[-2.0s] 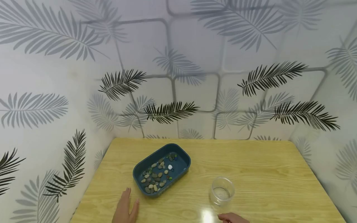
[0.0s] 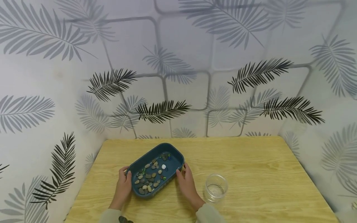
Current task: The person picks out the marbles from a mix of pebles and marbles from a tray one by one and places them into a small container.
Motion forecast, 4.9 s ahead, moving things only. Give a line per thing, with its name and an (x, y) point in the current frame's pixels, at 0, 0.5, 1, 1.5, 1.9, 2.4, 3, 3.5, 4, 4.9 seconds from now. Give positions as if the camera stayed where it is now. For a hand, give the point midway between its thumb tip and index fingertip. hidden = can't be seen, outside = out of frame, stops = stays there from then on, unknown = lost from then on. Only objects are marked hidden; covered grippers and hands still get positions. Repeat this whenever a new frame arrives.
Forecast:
dark blue plastic tray: (155, 170) (156, 170) (159, 173) (160, 180) (161, 184) (160, 190) (159, 194) stops
left hand: (133, 164) (133, 165) (135, 165) (137, 167) (138, 168) (139, 169) (141, 170) (141, 170) (141, 170) (143, 173)
right hand: (182, 161) (182, 158) (185, 164) (186, 174) (186, 182) (189, 189) (189, 182) stops

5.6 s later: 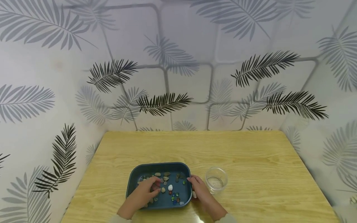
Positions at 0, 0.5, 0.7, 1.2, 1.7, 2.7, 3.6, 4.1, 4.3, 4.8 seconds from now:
yellow-green glass marble: (173, 198) (173, 198) (173, 198) hidden hidden hidden (184, 175) (193, 170) (201, 171) (211, 173)
left hand: (164, 180) (173, 190) (175, 190) (177, 192) (176, 192) (177, 192) (186, 170) (194, 166) (201, 166) (210, 169)

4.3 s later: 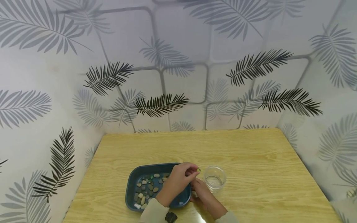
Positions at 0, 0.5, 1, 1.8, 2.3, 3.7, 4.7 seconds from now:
yellow-green glass marble: (199, 170) (209, 172) hidden hidden hidden hidden hidden
left hand: (199, 166) (208, 168) (207, 167) (185, 162) (148, 163) (136, 178) (134, 178)

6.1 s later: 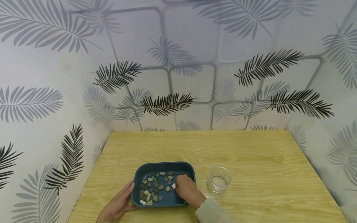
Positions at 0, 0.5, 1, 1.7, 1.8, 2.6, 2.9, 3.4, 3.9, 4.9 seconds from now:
blue glass marble: hidden hidden (183, 182) (221, 170) (223, 170) (225, 170) (225, 173) (226, 178) (226, 183) (226, 183)
right hand: (177, 184) (178, 182) (183, 178) (217, 166) (218, 166) (221, 167) (218, 165) (202, 170) (182, 177) (176, 184)

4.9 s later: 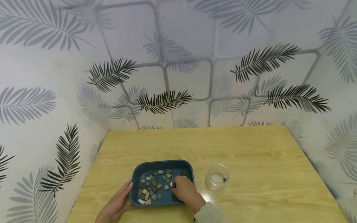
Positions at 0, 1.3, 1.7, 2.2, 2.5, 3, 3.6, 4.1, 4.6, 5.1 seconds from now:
red glass marble: hidden hidden (170, 186) (171, 180) (181, 176) (214, 168) (219, 170) hidden hidden hidden
right hand: (174, 182) (172, 185) (172, 182) (173, 176) (183, 171) (211, 165) (217, 165) (215, 166) (203, 169) (184, 177)

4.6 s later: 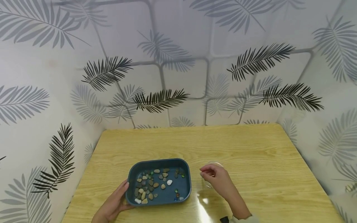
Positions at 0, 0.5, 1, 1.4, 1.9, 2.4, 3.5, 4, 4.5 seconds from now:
red-orange glass marble: (177, 195) (177, 195) hidden hidden hidden hidden hidden (173, 185) (190, 175)
right hand: (199, 168) (180, 176) (175, 180) (176, 183) (176, 182) (177, 181) (174, 181) (174, 180) (189, 170)

